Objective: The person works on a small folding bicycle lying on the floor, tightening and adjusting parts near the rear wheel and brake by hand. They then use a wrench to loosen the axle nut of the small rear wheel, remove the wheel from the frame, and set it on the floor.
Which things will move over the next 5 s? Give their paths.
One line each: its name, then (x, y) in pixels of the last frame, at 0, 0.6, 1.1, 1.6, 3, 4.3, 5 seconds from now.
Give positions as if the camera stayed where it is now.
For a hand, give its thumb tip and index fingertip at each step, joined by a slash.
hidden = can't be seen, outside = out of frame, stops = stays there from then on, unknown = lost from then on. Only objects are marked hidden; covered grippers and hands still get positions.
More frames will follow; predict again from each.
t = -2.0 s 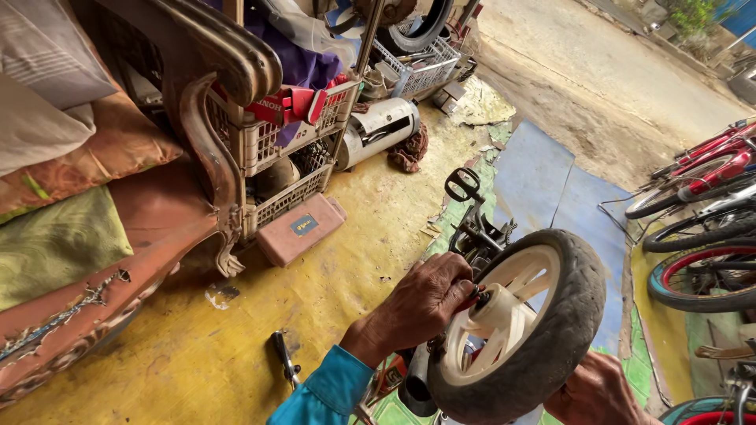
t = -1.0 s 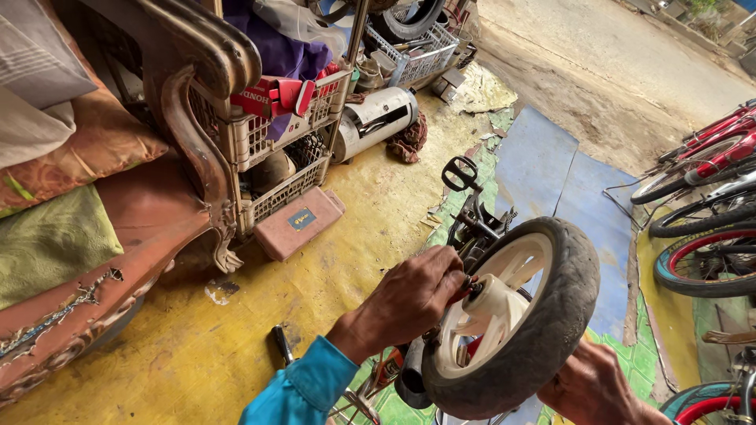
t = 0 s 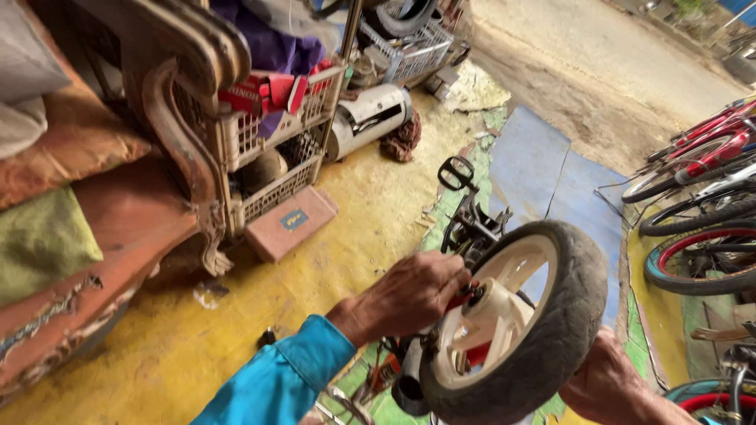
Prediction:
left hand: (467, 277)/(452, 282) (458, 268)/(453, 266) (466, 277)/(453, 283) (458, 281)/(461, 268) (476, 267)/(456, 290) (456, 280)/(468, 276) (451, 287)/(463, 272)
right hand: (545, 349)/(538, 343) (544, 365)/(531, 363) (546, 365)/(538, 363) stops

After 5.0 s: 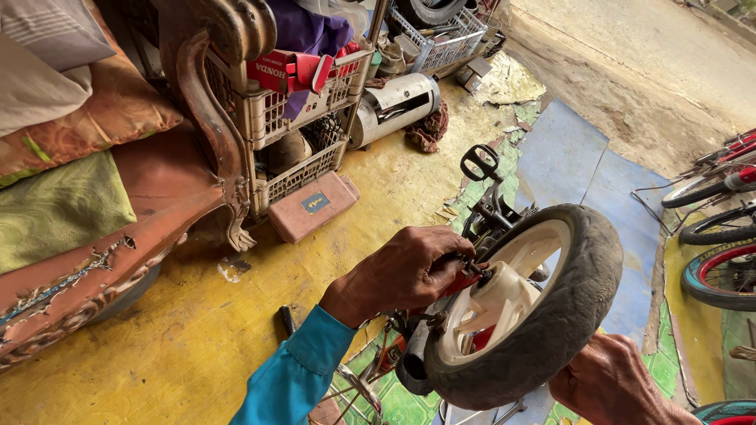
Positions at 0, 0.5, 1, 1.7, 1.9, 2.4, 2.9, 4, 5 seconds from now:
small white-spoked wheel with black tyre: (524, 305) (524, 305) (523, 304) (523, 298) (529, 299) (508, 301) (518, 305) (520, 293) (527, 300)
small red and black bicycle: (490, 220) (489, 221) (490, 222) (448, 296) (461, 306) (528, 357) (470, 325) (537, 359) (542, 365)
left hand: (459, 265)/(472, 250) (447, 266)/(461, 255) (470, 271)/(466, 268) (394, 253)/(390, 259) (361, 308)/(354, 307) (362, 339)/(357, 335) (340, 305)/(334, 300) (537, 373)/(512, 368) (548, 378)/(520, 365)
right hand: (557, 361)/(552, 356) (556, 358)/(547, 352) (553, 359)/(545, 352) (550, 347)/(554, 347) (558, 352)/(561, 349) (550, 352)/(568, 359) (551, 350)/(568, 356) (572, 229)/(546, 211) (582, 263)/(561, 234)

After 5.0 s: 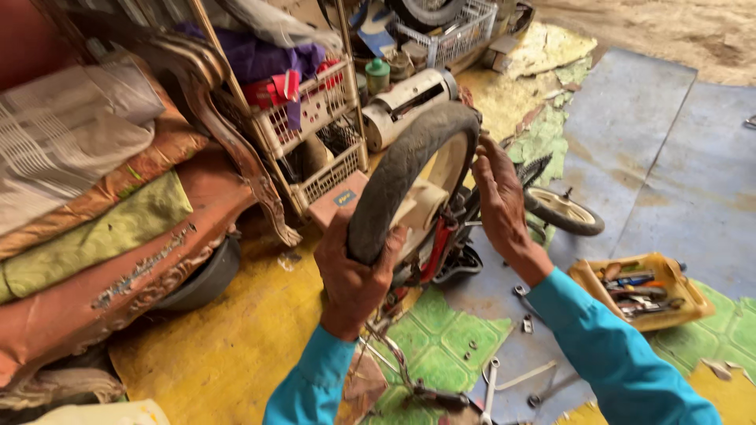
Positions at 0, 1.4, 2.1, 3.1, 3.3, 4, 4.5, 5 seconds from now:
small white-spoked wheel with black tyre: (413, 189) (423, 182) (417, 184) (429, 179) (423, 177) (433, 190) (435, 200) (450, 198)
small red and black bicycle: (442, 242) (435, 249) (438, 249) (432, 259) (428, 262) (388, 227) (388, 226) (403, 224)
left hand: (399, 227)/(374, 219) (398, 215)/(381, 202) (408, 205)/(388, 194) (413, 207)/(391, 186) (417, 209)/(395, 187) (348, 186)/(343, 190) (365, 245)/(375, 248) (375, 253)/(382, 254)
right hand: (483, 157)/(478, 143) (393, 279)/(454, 210) (395, 275)/(449, 206) (401, 280)/(459, 213) (409, 280)/(457, 211) (427, 270)/(453, 218) (425, 265)/(451, 220) (437, 268)/(467, 220)

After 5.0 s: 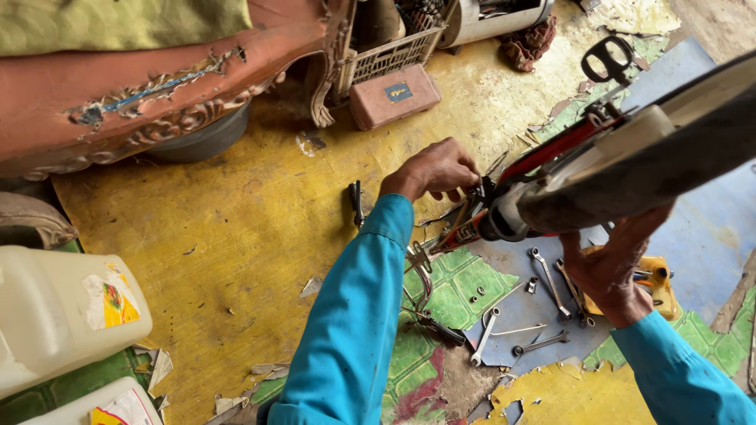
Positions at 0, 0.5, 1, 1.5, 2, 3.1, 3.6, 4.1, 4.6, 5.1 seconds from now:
small white-spoked wheel with black tyre: (644, 153) (600, 135) (520, 111) (455, 75) (435, 92) (565, 118) (716, 156) outside outside outside
small red and black bicycle: (537, 159) (570, 217) (536, 188) (494, 188) (474, 197) (563, 189) (664, 186) (652, 258) (646, 211) (665, 223)
left hand: (473, 180)/(475, 182) (477, 180)/(473, 184) (436, 168)/(451, 141) (412, 141)/(414, 118) (398, 146)/(398, 125) (479, 175)/(471, 177) (485, 172)/(477, 181) (520, 201)/(510, 204) (555, 213)/(546, 217) (565, 230)/(566, 230)
right hand: (560, 224)/(668, 189) (574, 239)/(669, 187) (705, 266)/(744, 248) (672, 273)/(680, 265) (614, 297)/(614, 285) (730, 270)/outside (592, 229)/(668, 155) outside outside outside

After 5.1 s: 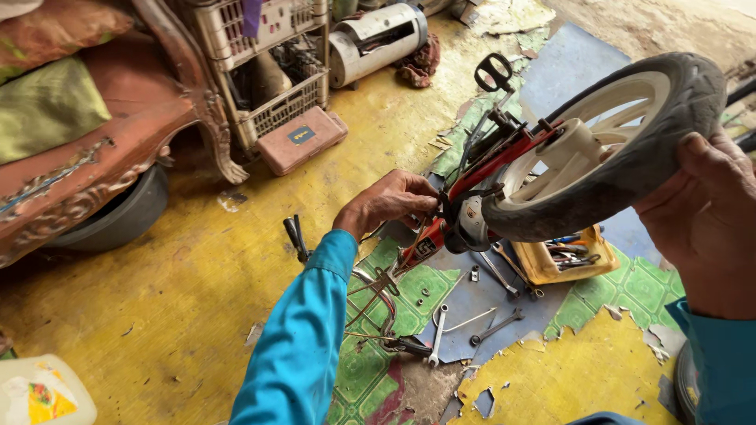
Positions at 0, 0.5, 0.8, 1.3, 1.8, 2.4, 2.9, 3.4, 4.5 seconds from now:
small white-spoked wheel with black tyre: (597, 148) (625, 170) (628, 172) (623, 168) (610, 158) (590, 150) (522, 142) (440, 132) (385, 134)
small red and black bicycle: (478, 171) (496, 183) (500, 182) (496, 183) (484, 177) (474, 171) (436, 164) (391, 164) (413, 178)
left hand: (433, 203)/(439, 204) (446, 212)/(448, 215) (448, 211)/(452, 214) (442, 200)/(448, 206) (429, 187)/(434, 199) (424, 185)/(430, 196) (403, 154)/(399, 172) (368, 172)/(368, 165) (337, 172)/(330, 164)
right hand: (692, 145)/(653, 103) (725, 180)/(680, 137) (653, 219)/(675, 164) (589, 238)/(620, 183) (540, 241)/(594, 171) (507, 246)/(560, 176) (449, 243)/(478, 187) (396, 239)/(410, 197) (362, 250)/(365, 189)

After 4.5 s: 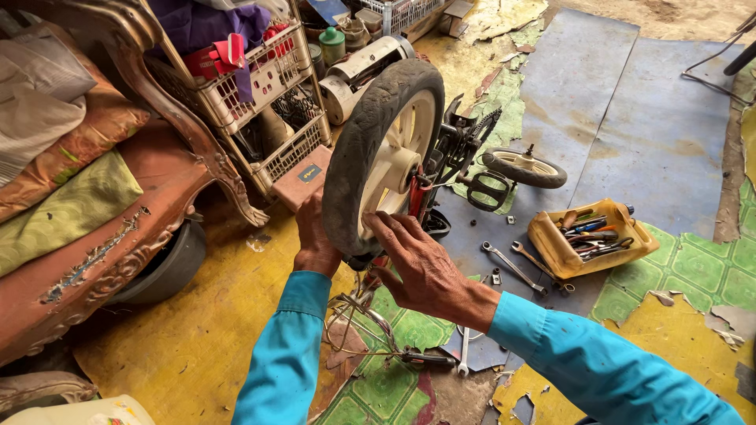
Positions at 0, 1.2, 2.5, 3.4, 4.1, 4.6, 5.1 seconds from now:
small white-spoked wheel with black tyre: (385, 159) (462, 132) (481, 125) stops
small red and black bicycle: (419, 195) (416, 178) stops
left hand: (351, 203)/(344, 196) (389, 183)/(398, 187) (400, 182)/(399, 190) (392, 189)/(392, 179) (405, 213)/(403, 212) (400, 192)/(403, 190) (390, 201)/(391, 194)
right hand: (378, 272)/(367, 214) (438, 252)/(441, 214) (448, 251)/(451, 213) (445, 251)/(450, 213) (443, 251)/(449, 215) stops

